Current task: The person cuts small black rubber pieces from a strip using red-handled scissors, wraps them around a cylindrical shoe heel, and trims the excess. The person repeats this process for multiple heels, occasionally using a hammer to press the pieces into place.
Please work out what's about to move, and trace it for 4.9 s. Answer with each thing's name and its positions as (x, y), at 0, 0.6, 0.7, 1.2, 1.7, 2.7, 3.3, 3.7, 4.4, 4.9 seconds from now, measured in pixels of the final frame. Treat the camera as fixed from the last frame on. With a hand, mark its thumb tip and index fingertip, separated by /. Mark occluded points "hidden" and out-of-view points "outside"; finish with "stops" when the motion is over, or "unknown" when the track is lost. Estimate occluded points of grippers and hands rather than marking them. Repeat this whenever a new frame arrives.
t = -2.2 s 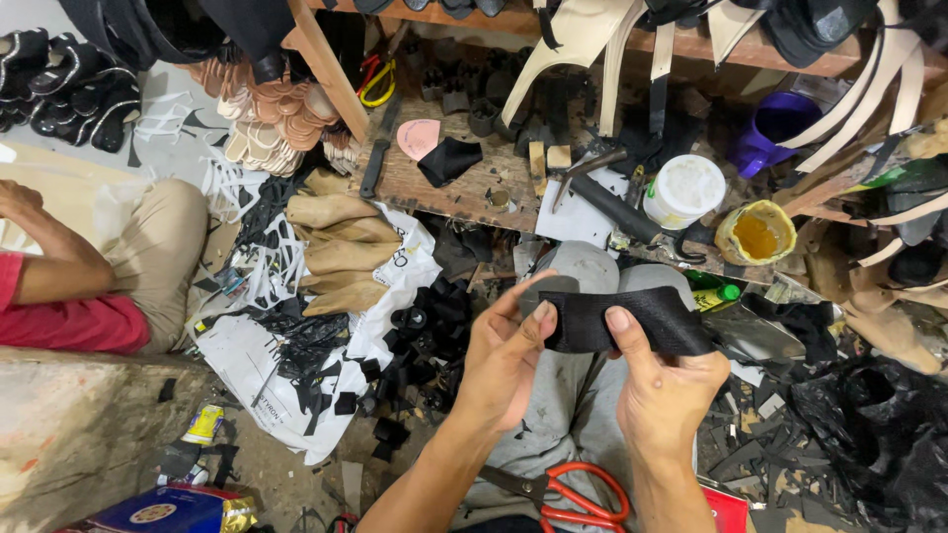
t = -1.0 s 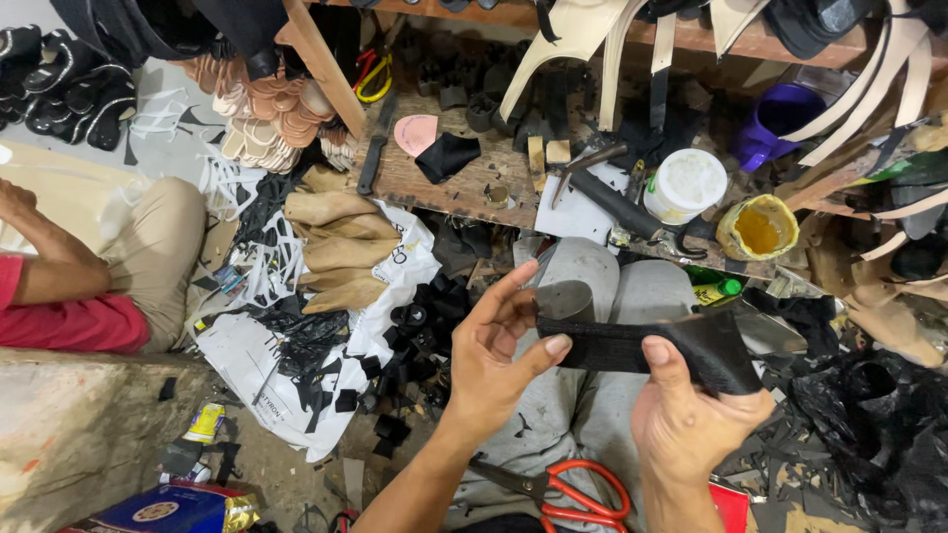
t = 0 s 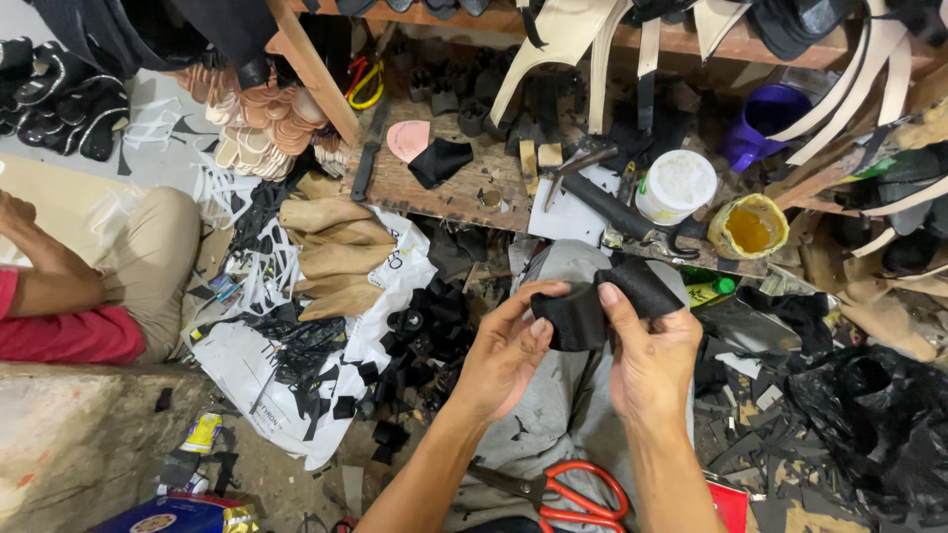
black cylindrical shoe heel: (570, 318) (554, 326) (559, 328) (561, 325) (552, 313) (562, 316) (557, 317) (559, 318) (541, 318) (538, 318)
wide black rubber strip: (625, 293) (652, 341) (650, 336) (623, 301) (625, 323) (625, 301) (631, 321) (631, 337) (608, 334) (609, 333)
left hand: (545, 324)/(558, 290) (565, 356)/(542, 282) (566, 364)/(545, 285) (555, 345)/(557, 276) (567, 342)/(551, 274) (549, 321)/(556, 277) (565, 339)/(536, 269) (554, 338)/(530, 271) (543, 312)/(540, 287) (543, 317)/(538, 299)
right hand: (607, 294)/(617, 277) (651, 330)/(672, 319) (650, 325)/(669, 311) (605, 299)/(616, 284) (597, 321)/(612, 309) (593, 304)/(603, 293) (591, 318)/(603, 312) (597, 334)/(609, 322) (575, 334)/(587, 324) (574, 338)/(587, 322)

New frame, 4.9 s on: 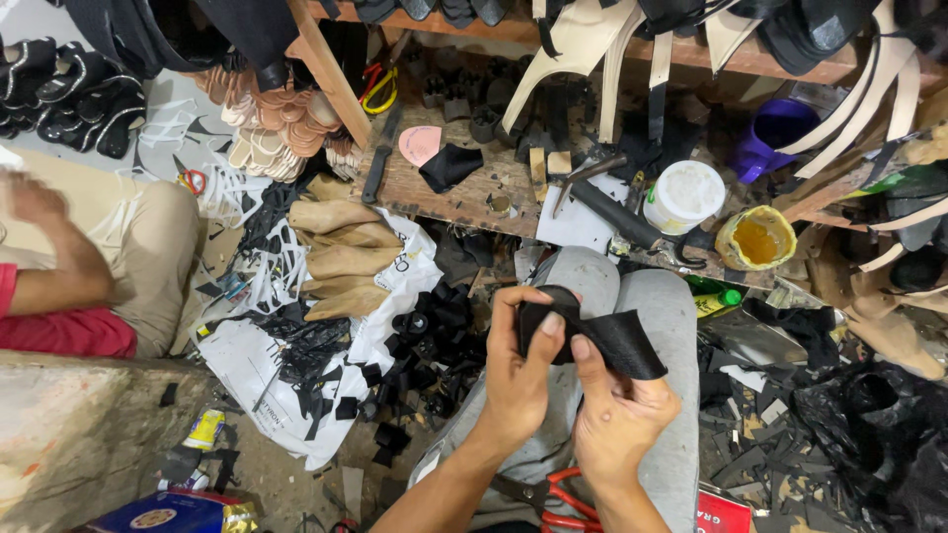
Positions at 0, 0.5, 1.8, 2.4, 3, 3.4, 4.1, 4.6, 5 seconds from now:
black cylindrical shoe heel: (545, 323) (560, 320) (567, 367) (536, 354) (551, 371) (549, 373) (547, 384) (525, 360) (587, 429)
wide black rubber strip: (615, 341) (632, 310) (596, 338) (574, 351) (579, 351) (575, 347) (576, 347) (556, 323) (595, 344)
red-handled scissors: (544, 495) (544, 495) (733, 322) (668, 455) (648, 424) (642, 424) (625, 423) (671, 460) (613, 526)
left hand: (550, 323)/(545, 305) (524, 313)/(549, 289) (555, 414)/(566, 339) (517, 384)/(539, 338) (529, 408)/(557, 348) (525, 407)/(555, 344) (522, 410)/(554, 341) (510, 394)/(524, 336) (569, 460)/(594, 371)
right hand: (580, 344)/(593, 329) (602, 320)/(647, 274) (636, 363)/(667, 352) (666, 520)/(679, 445) (646, 483)/(665, 403) (646, 484)/(666, 426) (630, 477)/(651, 423) (640, 479)/(666, 469) (677, 421)/(633, 415)

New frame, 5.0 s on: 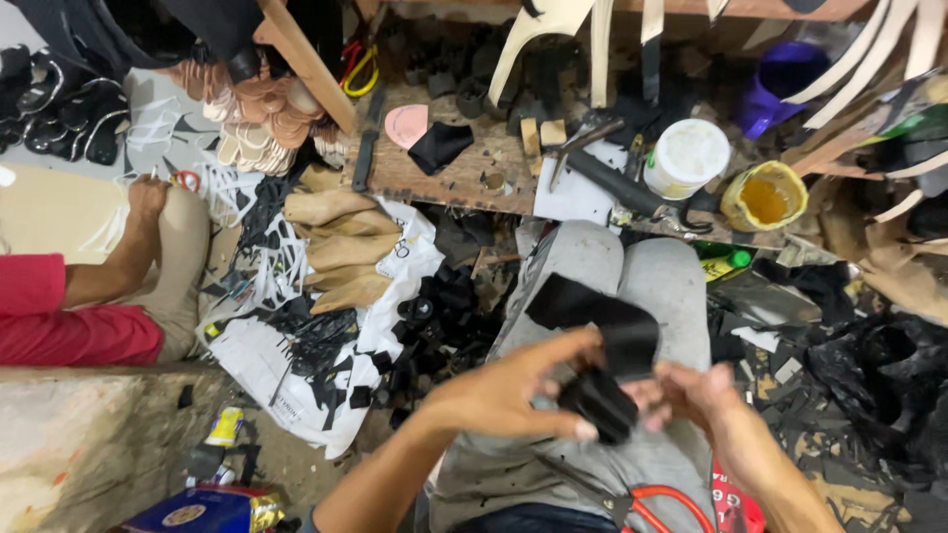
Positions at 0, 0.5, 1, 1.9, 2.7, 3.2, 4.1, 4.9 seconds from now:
black cylindrical shoe heel: (597, 404) (538, 339) (575, 323) (586, 324) (595, 309) (599, 317) (570, 304) (580, 315)
wide black rubber strip: (600, 318) (686, 321) (643, 321) (660, 352) stops
left hand: (580, 437)/(601, 346) (537, 374)/(532, 297) (569, 365)/(567, 298) (574, 333)/(581, 298) (589, 314)/(590, 290) (588, 313)/(588, 295) (550, 293)/(556, 298) (554, 308)/(572, 283)
right hand: (689, 389)/(644, 385) (717, 345)/(712, 327) (678, 353)/(692, 297) (598, 323)/(585, 283) (611, 315)/(603, 268) (619, 307)/(603, 273) (591, 320)/(598, 303) (617, 326)/(624, 311)

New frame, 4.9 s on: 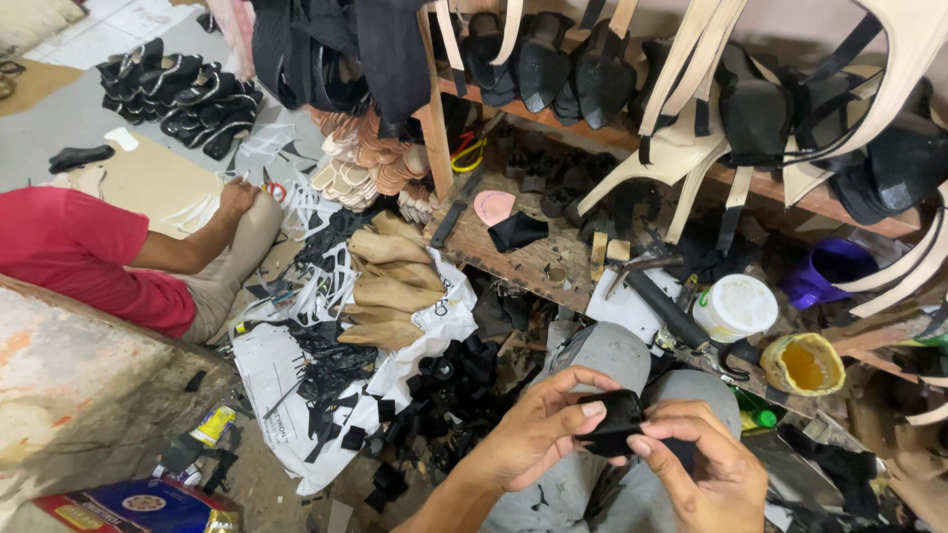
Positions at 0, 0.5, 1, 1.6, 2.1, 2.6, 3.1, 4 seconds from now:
black cylindrical shoe heel: (610, 420) (541, 323) (538, 327) (554, 352) (586, 396) (585, 406) (589, 397) (574, 391)
red-handled scissors: hidden hidden hidden (697, 468) (720, 427) (722, 423) (716, 434) (625, 468)
left hand: (591, 405)/(611, 387) (502, 312)/(551, 315) (510, 314)/(568, 307) (513, 324)/(587, 332) (547, 377)/(586, 353) (546, 395)/(586, 365) (542, 382)/(589, 351) (586, 435)/(569, 367)
right hand: (642, 443)/(652, 430) outside outside (637, 522)/(655, 506) (624, 441)/(652, 424) (605, 440)/(650, 416) (613, 444)/(660, 420) (629, 511)/(591, 482)

